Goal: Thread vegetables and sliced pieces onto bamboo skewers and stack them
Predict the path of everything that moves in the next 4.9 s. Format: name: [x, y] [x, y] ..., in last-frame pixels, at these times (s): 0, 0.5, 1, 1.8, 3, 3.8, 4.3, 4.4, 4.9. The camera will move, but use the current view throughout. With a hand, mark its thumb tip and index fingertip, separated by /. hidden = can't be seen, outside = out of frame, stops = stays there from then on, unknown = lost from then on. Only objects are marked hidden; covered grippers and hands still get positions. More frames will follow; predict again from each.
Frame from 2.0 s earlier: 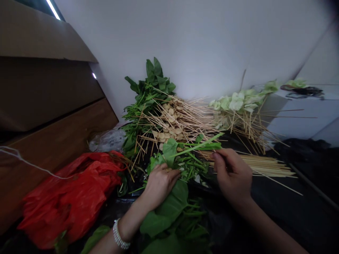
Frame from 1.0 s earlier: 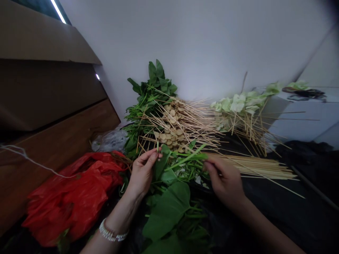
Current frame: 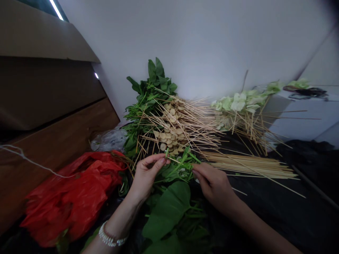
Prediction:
bamboo skewer with leafy greens: [190, 168] [190, 169] [189, 171] [217, 150] [197, 166] [185, 170] stops
green stem with small leaf: [164, 163] [166, 165] [172, 171] [200, 142] hidden hidden hidden hidden hidden
green stem with broad leaf: hidden hidden hidden [171, 167] [142, 192] [148, 199] stops
left hand: [166, 160]/[166, 156] [168, 162]/[168, 159] [175, 167]/[175, 165] [172, 176]/[171, 174] [150, 151]/[150, 148] [164, 159]/[165, 156] [164, 160]/[167, 157] [163, 159]/[166, 158] [166, 161]/[164, 160]
right hand: [196, 173]/[188, 170] [196, 173]/[187, 171] [195, 175]/[186, 174] [219, 157]/[212, 153] [199, 170]/[196, 175] [191, 175]/[185, 179] [191, 175]/[184, 178] stops

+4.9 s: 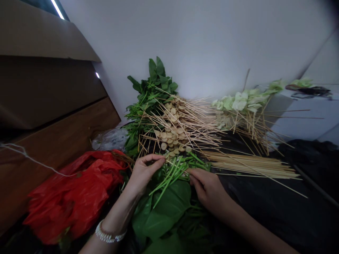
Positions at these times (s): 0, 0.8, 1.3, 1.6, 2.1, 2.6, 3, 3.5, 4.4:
bamboo skewer with leafy greens: [186, 171] [185, 172] [212, 148] [209, 150] [219, 150] [211, 155] [188, 170] [186, 171] [183, 172]
green stem with broad leaf: [148, 198] [149, 198] [195, 134] [191, 137] hidden hidden hidden hidden hidden
large heart-shaped leaf with stem: [169, 210] [169, 210] [169, 210] [166, 215] [158, 211] [146, 209] [148, 216] [148, 218] [144, 214]
left hand: [167, 160]/[165, 159] [170, 161]/[170, 163] [181, 176]/[181, 177] [187, 213]/[197, 198] [189, 201]/[188, 199] [147, 148]/[147, 144] [163, 159]/[162, 154] [165, 160]/[164, 157] [176, 180]/[176, 171]
right hand: [192, 176]/[183, 177] [193, 176]/[183, 177] [214, 155]/[211, 149] [210, 158]/[206, 152] [220, 155]/[215, 157] [211, 159]/[206, 162] [192, 174]/[187, 180] [192, 174]/[186, 180] [192, 177]/[182, 176]

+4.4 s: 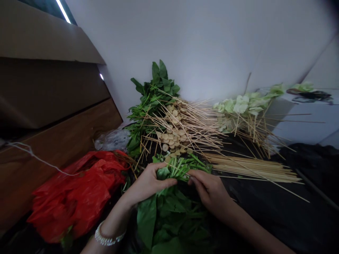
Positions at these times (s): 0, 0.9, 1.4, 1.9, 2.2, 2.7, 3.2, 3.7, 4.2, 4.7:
bamboo skewer with leafy greens: [186, 174] [192, 57] [178, 55] [175, 90] [181, 96] [180, 99] [180, 99] [180, 99] hidden hidden
bamboo skewer: hidden hidden hidden hidden hidden hidden [244, 167] [199, 171] [198, 170] [196, 170]
large heart-shaped leaf with stem: [147, 214] [139, 31] outside [164, 67] [172, 75] hidden hidden hidden hidden hidden
green sprig with narrow leaf: hidden hidden hidden hidden hidden hidden [163, 171] [165, 168] [166, 164] [167, 165]
left hand: [178, 181]/[178, 172] [165, 160]/[151, 140] [164, 162]/[160, 144] [162, 162]/[164, 148] [164, 160]/[166, 149] [177, 173]/[177, 175] [170, 164]/[168, 172] [177, 175]/[180, 175] [169, 161]/[173, 157] [170, 164]/[172, 161]
right hand: [193, 178]/[183, 177] [218, 122]/[208, 118] [187, 80]/[180, 77] [186, 102]/[184, 102] [194, 103]/[192, 104] [231, 160]/[227, 164] [231, 165]/[228, 169] [193, 170]/[184, 165] [197, 172]/[187, 166] [197, 173]/[187, 166]

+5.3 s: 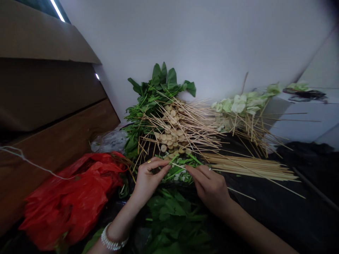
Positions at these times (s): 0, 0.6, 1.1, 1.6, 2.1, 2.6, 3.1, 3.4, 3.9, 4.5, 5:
bamboo skewer: [194, 173] [193, 173] [192, 176] [204, 158] [203, 163] [192, 170] [189, 172] [189, 172] [188, 175] [197, 162] [198, 162]
green sprig with narrow leaf: [166, 168] [166, 169] [169, 170] [188, 156] [182, 150] [178, 154] [176, 156] [176, 156] [175, 157] [185, 155] [185, 154]
thin green stem: hidden hidden hidden hidden [171, 165] [161, 170] [163, 174] [163, 173] [168, 173] [185, 163] [186, 162]
left hand: [170, 167]/[172, 163] [169, 167]/[172, 164] [172, 169]/[174, 167] [169, 166]/[172, 164] [170, 168]/[173, 168] [166, 162]/[167, 156] [169, 164]/[170, 163] [169, 164]/[171, 162] [172, 166]/[173, 167] [178, 172]/[178, 168] [193, 221]/[193, 213]
right hand: [196, 174]/[185, 167] [195, 175]/[185, 168] [191, 177]/[182, 171] [206, 161]/[199, 157] [204, 165]/[197, 161] [194, 174]/[185, 169] [191, 177]/[184, 171] [192, 177]/[183, 171] [193, 180]/[182, 174] [201, 167]/[194, 164] [203, 167]/[195, 163]

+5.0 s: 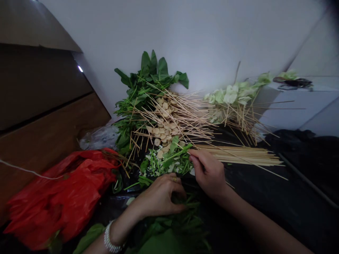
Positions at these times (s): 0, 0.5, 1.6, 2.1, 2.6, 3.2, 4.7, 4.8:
bamboo skewer: [190, 154] [197, 151] [179, 161] [179, 161] [178, 164] [193, 150] [196, 147] [200, 145]
thin green stem: [177, 155] [186, 150] hidden hidden hidden hidden hidden hidden
leafy green stem: [179, 199] [151, 160] [158, 168] [158, 168] [160, 171] [174, 151] [178, 146] [180, 144]
thick green stem: hidden hidden hidden hidden hidden hidden [174, 184] [167, 178]
left hand: [186, 209]/[186, 202] [154, 151]/[152, 150] [162, 159]/[161, 154] [163, 157]/[164, 154] [166, 160]/[166, 159] [167, 162]/[161, 162] [180, 177]/[181, 178] [170, 163]/[170, 164]
right hand: [194, 158]/[186, 155] [202, 155]/[195, 151] [186, 167]/[175, 163] [186, 167]/[176, 162] [184, 169]/[175, 165] [197, 155]/[192, 151] [199, 153]/[194, 149] [203, 152]/[198, 147]

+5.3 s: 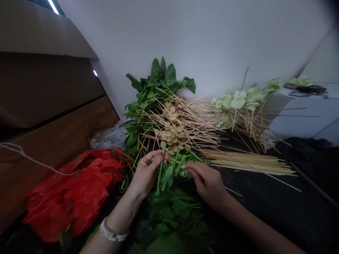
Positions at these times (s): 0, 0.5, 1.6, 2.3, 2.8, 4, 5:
bamboo skewer: [185, 165] [184, 166] [184, 169] [196, 151] [198, 151] [183, 165] [182, 167]
thick green stem: [160, 171] [163, 173] [168, 174] [180, 146] [182, 145] hidden hidden
leafy green sprig: hidden hidden hidden hidden [183, 200] [156, 166] [158, 168]
left hand: [165, 156]/[164, 152] [169, 162]/[167, 157] [174, 166]/[170, 164] [163, 155]/[159, 150] [190, 204]/[191, 199] [160, 154]/[158, 151] [165, 157]/[164, 155]
right hand: [192, 171]/[183, 167] [191, 172]/[181, 168] [190, 175]/[181, 171] [201, 158]/[195, 157] [202, 158]/[195, 155] [188, 171]/[182, 175] [188, 172]/[180, 175]

